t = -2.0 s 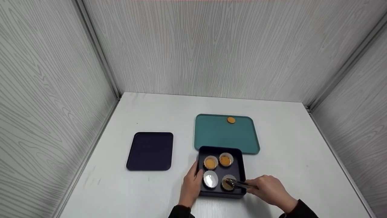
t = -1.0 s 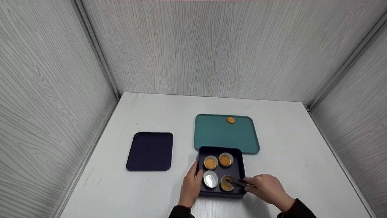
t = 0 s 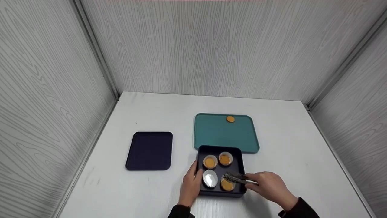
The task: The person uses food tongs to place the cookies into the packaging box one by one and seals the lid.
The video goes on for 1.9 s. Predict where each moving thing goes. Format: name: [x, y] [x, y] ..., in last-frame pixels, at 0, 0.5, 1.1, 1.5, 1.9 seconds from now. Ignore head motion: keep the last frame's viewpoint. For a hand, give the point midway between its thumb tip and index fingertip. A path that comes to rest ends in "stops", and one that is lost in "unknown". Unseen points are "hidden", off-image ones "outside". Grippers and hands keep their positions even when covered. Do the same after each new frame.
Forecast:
metal food tongs: [239, 179] [242, 172] [245, 159] [247, 150] hidden
right hand: [242, 179] [244, 173] [247, 161] [249, 150] unknown

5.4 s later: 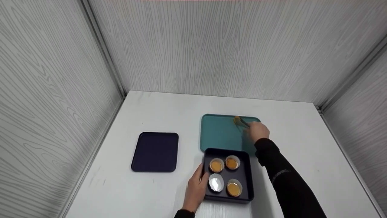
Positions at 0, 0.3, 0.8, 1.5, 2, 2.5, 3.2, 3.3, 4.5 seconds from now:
metal food tongs: [246, 124] [245, 124] [245, 125] [246, 125] [249, 126] [250, 127] [252, 131] [252, 132] [245, 152]
round orange cookie: [237, 120] [236, 121] [236, 120] [236, 119] [238, 119] [238, 119] [238, 120] [237, 121] [229, 142]
right hand: [243, 126] [243, 125] [244, 126] [245, 125] [247, 126] [250, 127] [251, 131] [251, 132] [247, 152]

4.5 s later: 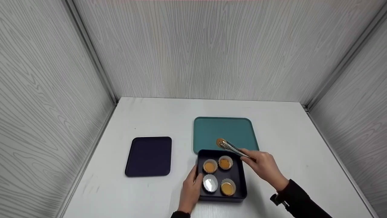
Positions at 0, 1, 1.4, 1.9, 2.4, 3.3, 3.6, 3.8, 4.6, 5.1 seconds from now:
metal food tongs: [236, 151] [232, 173] [229, 180] [226, 186] [224, 187] [225, 184] [225, 184] [225, 184] [226, 183] [227, 179]
round orange cookie: [221, 142] [214, 167] [212, 176] [209, 183] [209, 186] [208, 182] [209, 183] [209, 183] [211, 183] [212, 182]
right hand: [238, 151] [232, 172] [230, 180] [227, 184] [225, 186] [223, 182] [223, 182] [223, 183] [226, 182] [228, 177]

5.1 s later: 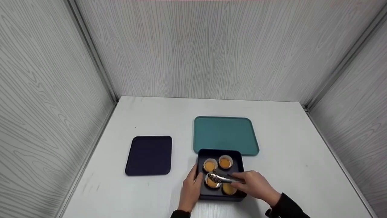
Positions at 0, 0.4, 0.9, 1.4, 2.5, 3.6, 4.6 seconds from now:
metal food tongs: [227, 178] [229, 175] [237, 166] [247, 159] [260, 164] [259, 170] [257, 171]
right hand: [228, 177] [229, 176] [236, 166] [249, 160] [261, 164] [260, 171] [254, 178]

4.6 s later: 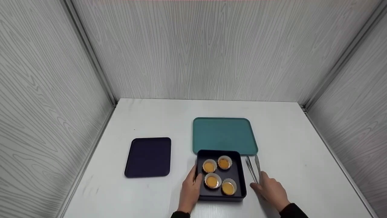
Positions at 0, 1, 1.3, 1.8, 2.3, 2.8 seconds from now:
left hand: [196, 164] [196, 164] [194, 163] [181, 159] [167, 156] [159, 160]
right hand: [253, 178] [242, 163] [239, 165] stops

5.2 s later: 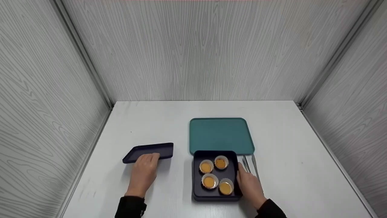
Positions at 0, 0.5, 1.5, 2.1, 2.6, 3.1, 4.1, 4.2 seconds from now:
dark purple square box lid: [149, 153] [153, 153] [172, 154] [185, 158] [196, 161] [204, 165] [217, 163] [217, 164]
left hand: [154, 155] [157, 147] [178, 142] [193, 143] [203, 142] [193, 135] [191, 149] [191, 150]
right hand: [235, 164] [235, 164] [237, 160] [220, 153] [216, 161] [222, 162] [238, 150] [238, 150]

